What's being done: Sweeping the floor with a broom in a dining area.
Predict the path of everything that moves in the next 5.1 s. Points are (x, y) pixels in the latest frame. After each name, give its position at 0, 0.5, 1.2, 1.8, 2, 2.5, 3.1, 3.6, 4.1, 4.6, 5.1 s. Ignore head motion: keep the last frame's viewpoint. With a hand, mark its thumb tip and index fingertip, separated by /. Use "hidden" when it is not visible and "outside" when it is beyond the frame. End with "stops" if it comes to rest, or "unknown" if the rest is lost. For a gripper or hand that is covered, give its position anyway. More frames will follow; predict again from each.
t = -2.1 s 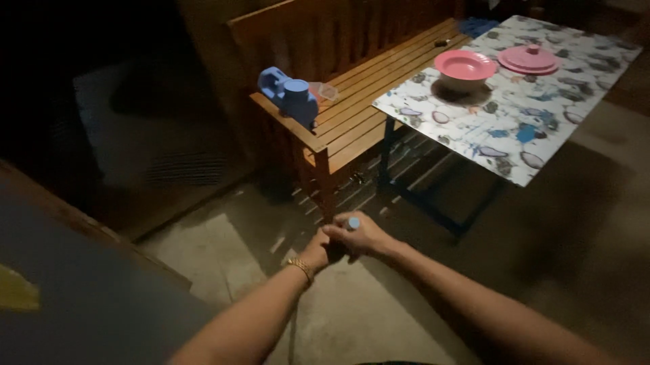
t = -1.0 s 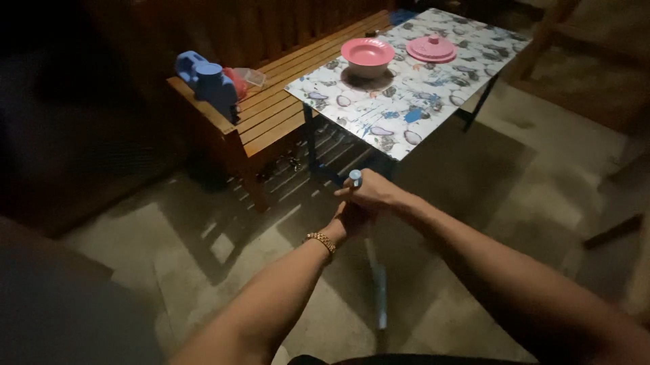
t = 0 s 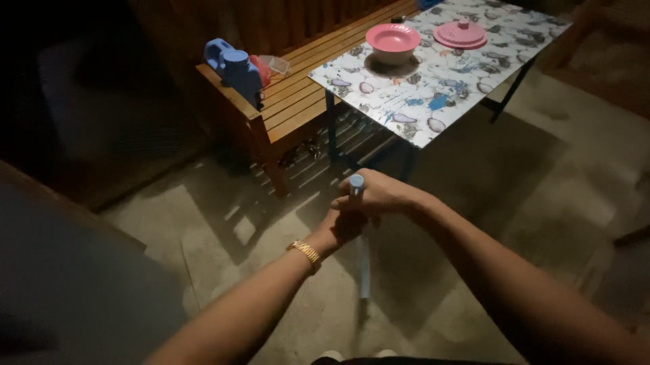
broom with light blue head and handle tip: (363, 243) (374, 266) (414, 230) (453, 231) (460, 260) (437, 261) (472, 239) (467, 239) (500, 182) (543, 194) (521, 200)
left hand: (369, 215)/(372, 218) (397, 243)/(397, 241) (418, 221)/(419, 222) (441, 240)/(437, 243) (455, 225)/(456, 226) (434, 235)/(435, 246) (478, 212)/(472, 209) (472, 219)/(469, 216) (500, 190)/(491, 185) (534, 172)/(523, 168) (515, 217)/(505, 214)
right hand: (333, 204)/(347, 206) (369, 228)/(378, 229) (415, 220)/(420, 220) (458, 228)/(464, 234) (460, 216)/(472, 218) (444, 235)/(452, 239) (458, 208)/(464, 211) (483, 203)/(488, 207) (507, 168)/(510, 175) (546, 161)/(550, 157) (549, 201)/(539, 199)

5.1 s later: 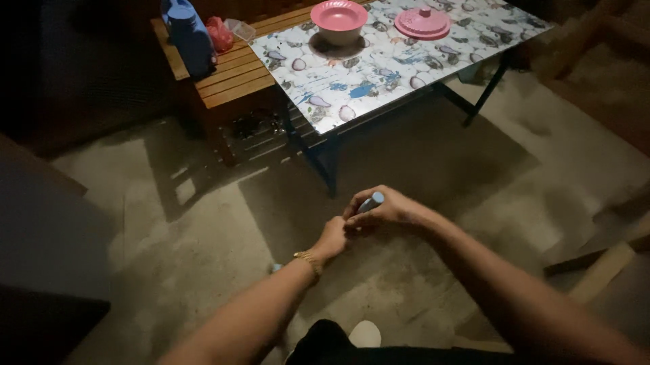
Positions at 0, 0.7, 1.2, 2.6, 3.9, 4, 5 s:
broom with light blue head and handle tip: (354, 216) (304, 223) (308, 239) (390, 246) (344, 175) (340, 175) (406, 120)
left hand: (360, 233)/(358, 228) (315, 230)/(310, 227) (329, 219)/(329, 214) (422, 214)/(416, 208) (369, 161)/(367, 157) (369, 159)/(364, 160) (420, 127)/(419, 120)
right hand: (349, 222)/(348, 219) (288, 232)/(293, 227) (305, 218)/(302, 213) (422, 210)/(416, 207) (365, 141)/(359, 138) (368, 138)/(363, 135) (428, 91)/(425, 91)

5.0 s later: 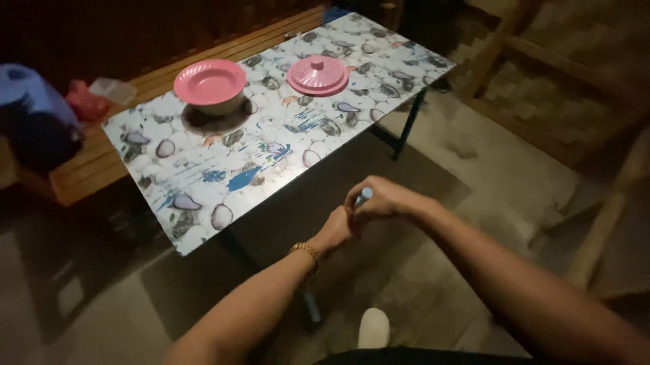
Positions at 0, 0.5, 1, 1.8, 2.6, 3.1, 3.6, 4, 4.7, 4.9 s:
broom with light blue head and handle tip: (340, 238) (342, 190) (360, 179) (361, 162) (370, 170) (380, 191) (341, 246) (338, 301) (321, 354) (328, 348)
left hand: (362, 233)/(359, 222) (346, 206)/(342, 205) (375, 158)/(372, 147) (379, 149)/(385, 133) (379, 156)/(389, 138) (391, 168)/(388, 163) (355, 243)/(353, 236) (362, 240)/(358, 245) (331, 345)/(332, 342) (340, 325)/(338, 315)
right hand: (355, 217)/(353, 215) (353, 186)/(345, 183) (367, 137)/(364, 135) (379, 121)/(375, 120) (383, 117)/(378, 120) (388, 151)/(382, 148) (360, 223)/(353, 223) (357, 240)/(349, 239) (331, 364)/(320, 355) (338, 322)/(322, 305)

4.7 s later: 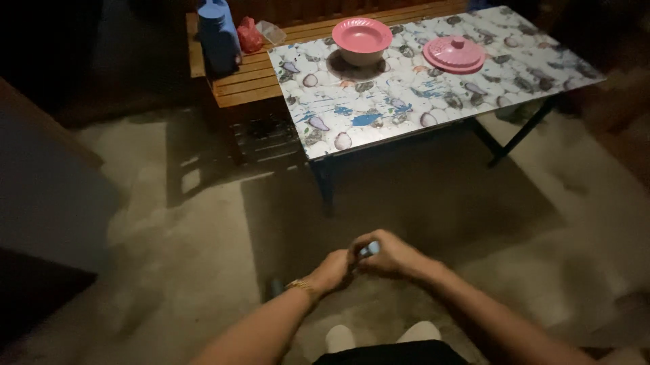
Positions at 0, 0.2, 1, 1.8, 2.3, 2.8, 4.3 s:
broom with light blue head and handle tip: (350, 264) (359, 257) (409, 247) (523, 189) (572, 194) (585, 166) (589, 144)
left hand: (359, 265)/(359, 265) (374, 247)/(375, 241) (445, 231)/(441, 222) (507, 206)/(502, 205) (617, 203)/(607, 202) (610, 165)/(603, 173) (603, 162)/(607, 163)
right hand: (359, 267)/(352, 258) (377, 236)/(368, 220) (439, 208)/(435, 204) (566, 139)/(560, 160) outside/(647, 151) (612, 118)/(610, 139) (630, 89)/(630, 108)

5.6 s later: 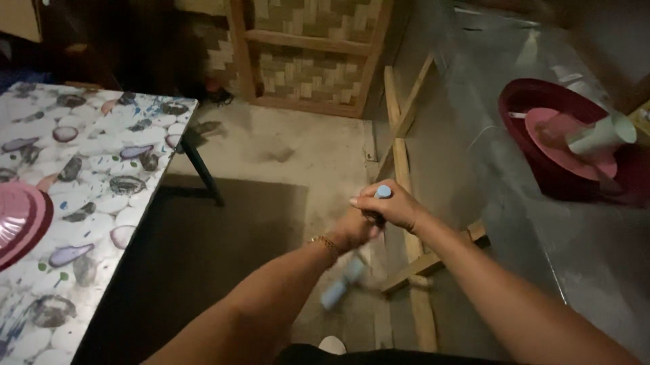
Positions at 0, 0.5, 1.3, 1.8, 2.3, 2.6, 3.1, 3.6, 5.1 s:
broom with light blue head and handle tip: (357, 248) (378, 246) (256, 209) (231, 183) (243, 160) (255, 126) (290, 102) (289, 50) (243, 39)
left hand: (379, 228)/(379, 228) (392, 225)/(391, 220) (272, 216)/(269, 218) (256, 183)/(260, 176) (268, 172)/(266, 174) (275, 123)/(278, 124) (306, 93)/(307, 91) (307, 42)/(308, 46) (267, 32)/(268, 44)
right hand: (353, 202)/(368, 216) (371, 177)/(384, 191) (253, 150)/(264, 169) (208, 138)/(218, 154) (224, 95)/(239, 110) (241, 82)/(255, 95) (267, 42)/(283, 52) (275, 9)/(289, 21) outside

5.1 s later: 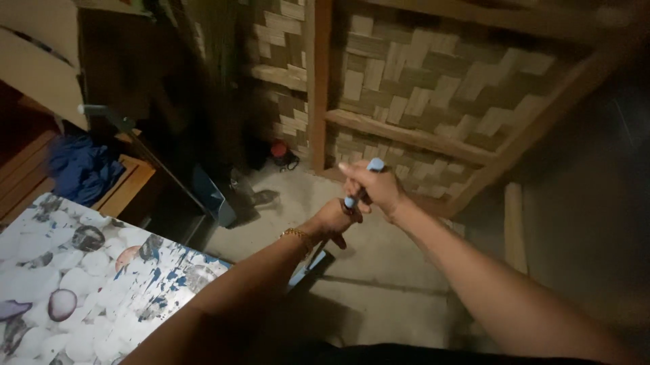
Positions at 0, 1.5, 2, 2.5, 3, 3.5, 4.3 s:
broom with light blue head and handle tip: (327, 237) (319, 243) (321, 267) (317, 283) (314, 272) (294, 249) (363, 179)
left hand: (365, 211)/(362, 217) (339, 234)/(348, 210) (350, 239)/(348, 232) (333, 277)/(337, 276) (332, 272)/(331, 271) (325, 233)/(316, 238) (371, 208)/(368, 195)
right hand: (342, 165)/(354, 188) (324, 169)/(335, 192) (315, 211)/(327, 227) (311, 250)/(323, 265) (310, 233)/(318, 246) (299, 184)/(306, 200) (365, 133)/(375, 148)

